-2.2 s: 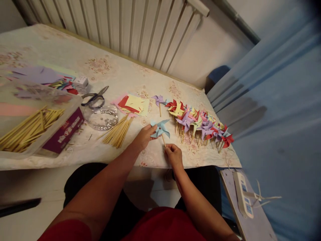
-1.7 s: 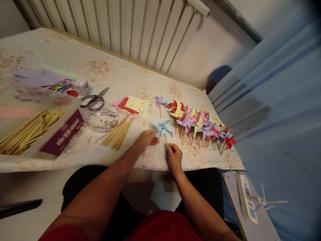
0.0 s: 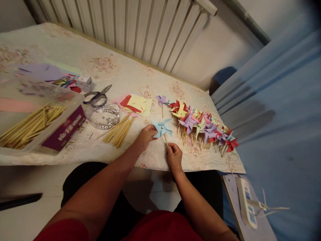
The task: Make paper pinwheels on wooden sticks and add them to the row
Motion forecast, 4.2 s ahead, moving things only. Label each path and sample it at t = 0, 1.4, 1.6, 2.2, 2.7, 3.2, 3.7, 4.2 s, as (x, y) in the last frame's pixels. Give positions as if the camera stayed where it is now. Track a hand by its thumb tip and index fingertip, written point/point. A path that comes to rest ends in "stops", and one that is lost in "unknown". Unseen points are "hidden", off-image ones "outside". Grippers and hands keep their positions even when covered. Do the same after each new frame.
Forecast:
left hand: (160, 131)/(158, 130) (152, 122)/(150, 125) (153, 124)/(150, 127) (152, 127)/(151, 126) (153, 129)/(152, 130) (157, 137)/(155, 137) (162, 137)/(161, 138) (161, 137)/(160, 137)

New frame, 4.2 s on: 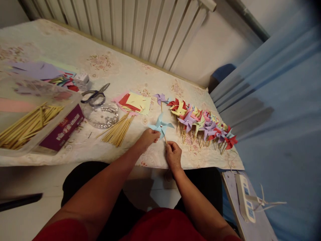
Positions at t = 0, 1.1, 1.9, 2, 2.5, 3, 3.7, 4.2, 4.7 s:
left hand: (161, 135)/(159, 136) (165, 135)/(162, 138) (165, 136)/(162, 139) (165, 137)/(162, 138) (156, 138)/(156, 139) (138, 140)/(141, 141) (135, 140)/(135, 140) stops

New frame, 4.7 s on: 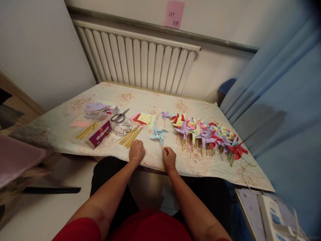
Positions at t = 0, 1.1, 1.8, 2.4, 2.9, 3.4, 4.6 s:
left hand: (141, 146)/(142, 146) (142, 146)/(142, 146) (142, 146)/(142, 146) (142, 146)/(143, 146) (142, 145)/(143, 146) (143, 141)/(144, 144) (152, 132)/(153, 135)

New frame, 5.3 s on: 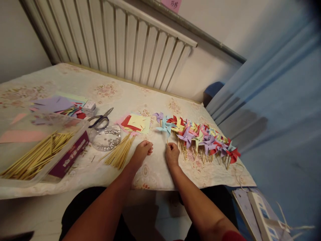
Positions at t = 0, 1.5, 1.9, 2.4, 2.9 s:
light blue paper pinwheel on a wooden stick: (166, 128) (166, 119) stops
right hand: (169, 146)/(167, 146) (166, 131)/(164, 130) stops

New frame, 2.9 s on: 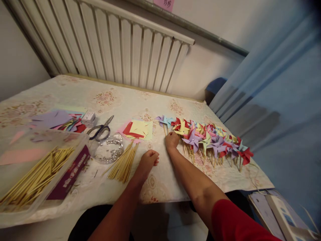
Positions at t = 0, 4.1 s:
light blue paper pinwheel on a wooden stick: (169, 123) (188, 132)
left hand: (160, 154)/(158, 157) (185, 177)/(186, 186)
right hand: (170, 135)/(168, 134) (177, 163)/(175, 163)

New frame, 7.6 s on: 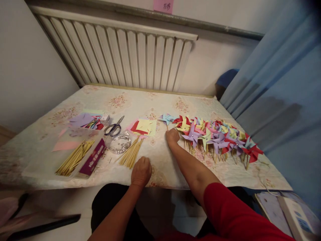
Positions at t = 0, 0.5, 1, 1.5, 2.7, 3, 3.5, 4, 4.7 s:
left hand: (148, 163)/(148, 165) (148, 163)/(148, 165) (148, 163)/(148, 165) (148, 163)/(148, 165) (148, 163)/(148, 163) (148, 163)/(148, 163) (148, 162)/(147, 163) (154, 156)/(153, 157) (154, 148)/(155, 150)
right hand: (169, 131)/(170, 132) (172, 132)/(172, 133) (173, 133)/(174, 134) (174, 133)/(176, 134) (176, 145)/(176, 145) (176, 154)/(175, 155) (173, 160)/(173, 162) (171, 159)/(171, 161) (161, 140)/(160, 141)

